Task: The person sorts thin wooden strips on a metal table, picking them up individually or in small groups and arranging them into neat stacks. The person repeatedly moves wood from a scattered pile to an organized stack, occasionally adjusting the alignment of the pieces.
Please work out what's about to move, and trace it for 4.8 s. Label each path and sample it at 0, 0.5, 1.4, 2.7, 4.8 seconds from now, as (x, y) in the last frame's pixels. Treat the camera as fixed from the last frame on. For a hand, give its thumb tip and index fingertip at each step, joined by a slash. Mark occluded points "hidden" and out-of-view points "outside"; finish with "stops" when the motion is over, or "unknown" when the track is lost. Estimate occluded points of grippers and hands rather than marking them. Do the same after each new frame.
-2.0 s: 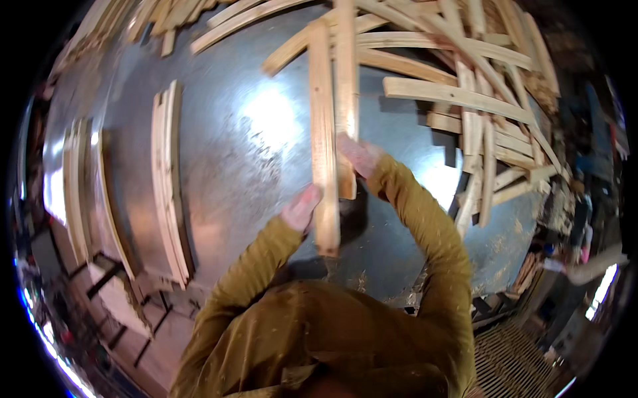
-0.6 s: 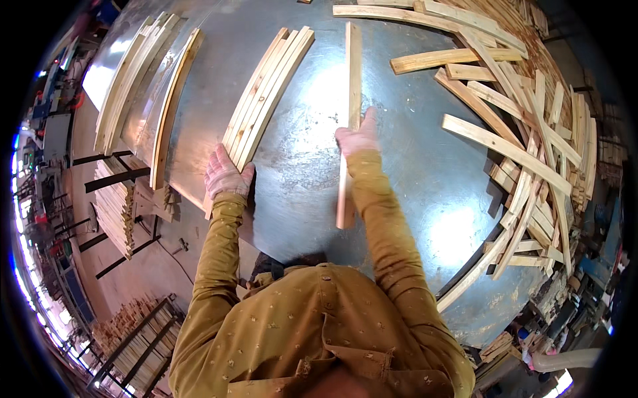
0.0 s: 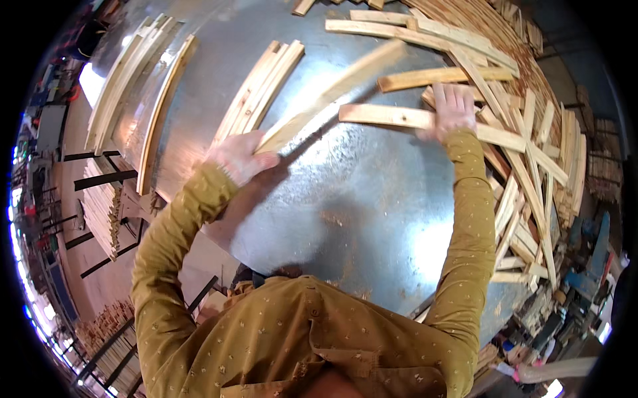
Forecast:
pale wooden strip: (314, 107) (169, 105) (165, 123) (165, 123) hidden
knotted wooden strip: (439, 121) (490, 109) (398, 194) hidden hidden
orange-toned wooden strip: (488, 149) (488, 149) (404, 216) hidden hidden
long tan wooden strip: (444, 77) (444, 77) (444, 77) (470, 136) (287, 221)
left hand: (271, 160)/(259, 152) (158, 162)/(143, 148) (379, 227)/(381, 207) (318, 192)/(318, 172) (294, 213)/(294, 201)
right hand: (420, 135)/(433, 87) (499, 148)/(515, 127) (446, 133)/(413, 132) (478, 160)/(491, 148) (460, 211)/(470, 189)

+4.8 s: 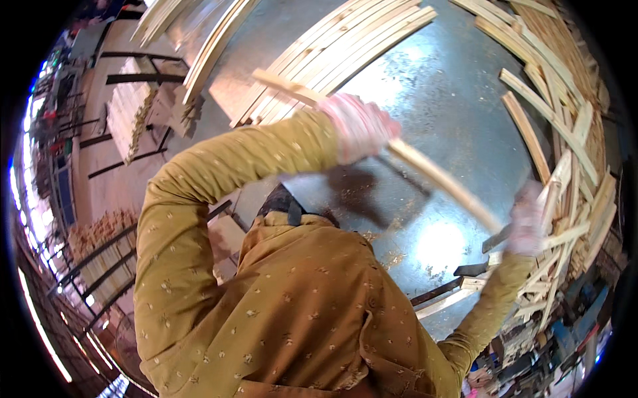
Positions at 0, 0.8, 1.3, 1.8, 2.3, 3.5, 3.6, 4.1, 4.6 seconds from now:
long tan wooden strip: (384, 141) outside hidden hidden hidden hidden hidden hidden hidden
long knotted wooden strip: hidden hidden (507, 204) (470, 158) (387, 62) (396, 48) stops
pair of wooden strips: hidden hidden (504, 244) (489, 170) (575, 266) (446, 136) (442, 129) (402, 64) (402, 64)
pale wooden strip: hidden hidden (537, 105) (537, 105) (537, 105) (537, 105) (537, 105) (537, 105) (510, 139)
tan wooden strip: hidden hidden hidden hidden (550, 112) (550, 112) (550, 112) (550, 112) (547, 150)
left hand: (372, 143)/(375, 132) (231, 41)/(222, 24) (473, 215)/(468, 209) (395, 190)/(399, 169) (319, 112)/(308, 79) (334, 123)/(324, 74) (327, 118)/(320, 72) (309, 134)/(302, 87) (451, 131)/(452, 142)
right hand: (516, 208)/(529, 193) (507, 202)/(513, 213) (427, 251)/(424, 234) (477, 234)/(498, 225) (578, 273)/(592, 239) (414, 156)/(410, 148) (408, 150)/(407, 140) (453, 83)/(496, 94) (493, 182)/(469, 156)

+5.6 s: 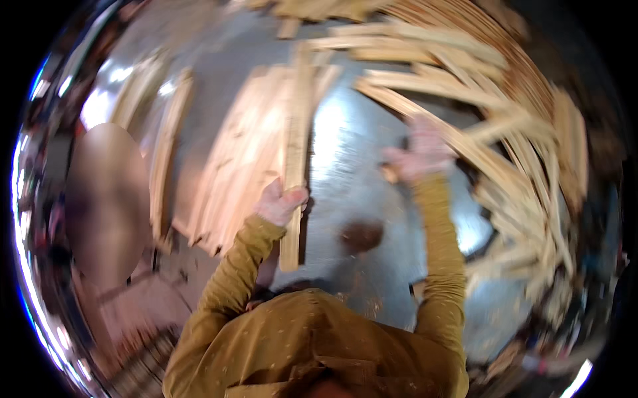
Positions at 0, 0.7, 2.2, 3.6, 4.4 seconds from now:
pale wooden strip: (297, 149) (303, 162) hidden hidden hidden
pale wooden strip: (459, 139) (439, 201) (364, 98) hidden hidden
pale wooden strip: (439, 90) (439, 90) (463, 105) (336, 196) (245, 120)
orange-toned wooden strip: (429, 121) (429, 121) (429, 121) (387, 249) (298, 173)
left hand: (304, 191)/(300, 184) (241, 165)/(227, 142) (330, 163)/(328, 155) (324, 227)/(313, 217) (237, 200)/(227, 190)
right hand: (381, 165)/(407, 127) (428, 202)/(410, 195) (431, 108)/(448, 94) (397, 257)/(375, 248) (455, 156)/(489, 138)

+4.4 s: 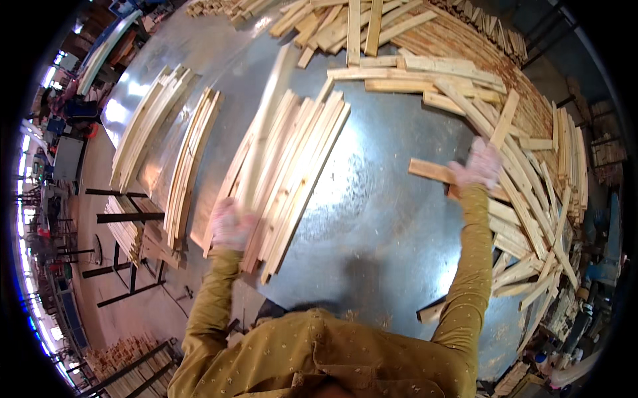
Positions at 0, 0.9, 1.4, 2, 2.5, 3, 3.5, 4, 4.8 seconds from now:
flat light wooden strip: (354, 30) (354, 30) (338, 29) (218, 156) (213, 168) stops
pale wooden strip: (501, 124) (502, 103) (472, 113) (439, 149) (489, 133) (346, 215) (342, 207) (321, 207) hidden
tan wooden strip: hidden hidden hidden hidden (468, 139) (444, 185) (355, 203) (331, 201) hidden
orange-toned wooden strip: hidden hidden hidden hidden (487, 222) (379, 240) (372, 231) (345, 210) (353, 201)
left hand: (251, 215)/(241, 206) (332, 62)/(321, 53) (321, 50)/(327, 58) (204, 219)/(193, 211) (290, 217)/(262, 177) (353, 239)/(348, 229) (343, 223)/(334, 220) (298, 219)/(282, 194) (215, 219)/(186, 194)
right hand: (451, 164)/(481, 144) (495, 162)/(512, 152) (489, 180)/(503, 159) (473, 213)/(483, 193) (469, 144)/(465, 134) (422, 212)/(422, 208) (340, 263)/(363, 246) (334, 225)/(346, 213) (332, 212)/(343, 202)

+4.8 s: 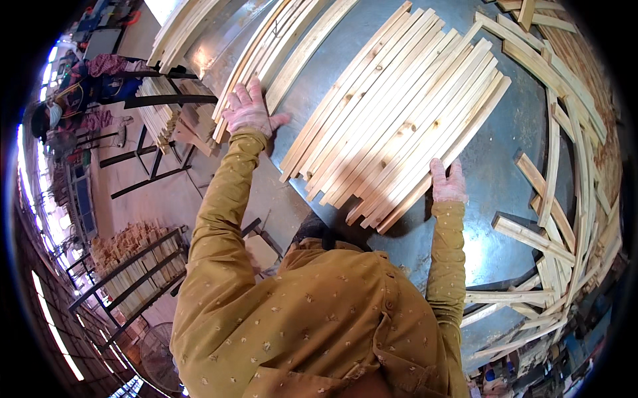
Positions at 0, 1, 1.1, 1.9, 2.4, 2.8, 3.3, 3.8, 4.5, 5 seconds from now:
reddish wooden strip: hidden (355, 104) (355, 104) (360, 116) (315, 48) (318, 57) hidden hidden hidden hidden
small bundle of wooden strips: (264, 52) (264, 52) (264, 52) (264, 52) (264, 52) (283, 49) (247, 34) (215, 6) outside outside
large bundle of wooden strips: (389, 124) (394, 126) (391, 128) (404, 106) (404, 106) (404, 106) (404, 106) (404, 106) (404, 106) (398, 112)
left hand: (285, 117)/(252, 79) (281, 170)/(293, 171) (281, 169)/(294, 170) (261, 178)/(284, 173) (312, 47)/(304, 43) (264, 49)/(250, 40) (232, 40)/(237, 30) (202, 10)/(206, 5) (184, 1)/outside (212, 35)/(218, 13)
right hand: (434, 159)/(444, 152) (393, 23)/(405, 2) (396, 20)/(409, 0) (427, 6)/outside (306, 160)/(330, 118) (280, 92)/(320, 79) (223, 68)/(262, 45) (188, 34)/(227, 20) (175, 31)/(207, 20) (371, 104)/(403, 119)

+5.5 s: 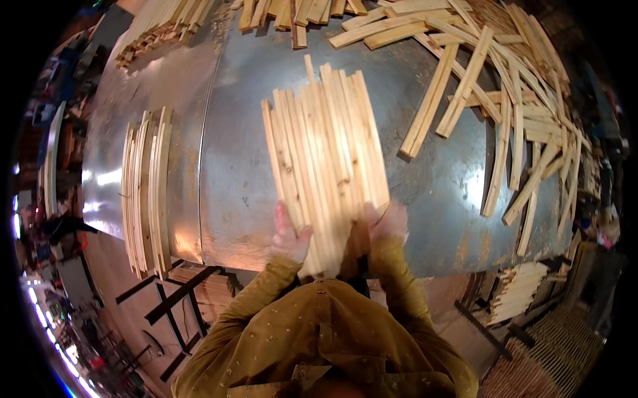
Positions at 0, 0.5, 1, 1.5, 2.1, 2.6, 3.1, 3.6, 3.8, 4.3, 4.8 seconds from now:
large bundle of wooden strips: (324, 169) (323, 164) (260, 58) (280, 160) (187, 199) (176, 212) (176, 212) (176, 212) (176, 212) (188, 196) (197, 186)
handful of thin wooden strips: hidden hidden hidden hidden (226, 191) (237, 200) (245, 202) (265, 183) (266, 183) (224, 186) hidden
left hand: (314, 226)/(280, 199) (289, 148)/(262, 133) (136, 72)/(168, 40) (248, 181)/(228, 164) (176, 213)/(161, 209) (249, 246)/(236, 223) (221, 239)/(205, 227) (230, 224)/(213, 208) (232, 224)/(224, 207) (168, 249)/(156, 233) (183, 211)/(160, 205)
right hand: (371, 207)/(390, 201) (353, 123)/(363, 111) (348, 4)/outside (322, 170)/(328, 135) (214, 233)/(244, 198) (234, 223)/(241, 206) (239, 221)/(243, 211) (260, 215)/(274, 194) (259, 225)/(279, 186) (217, 231)/(235, 202) (376, 88)/(378, 74)

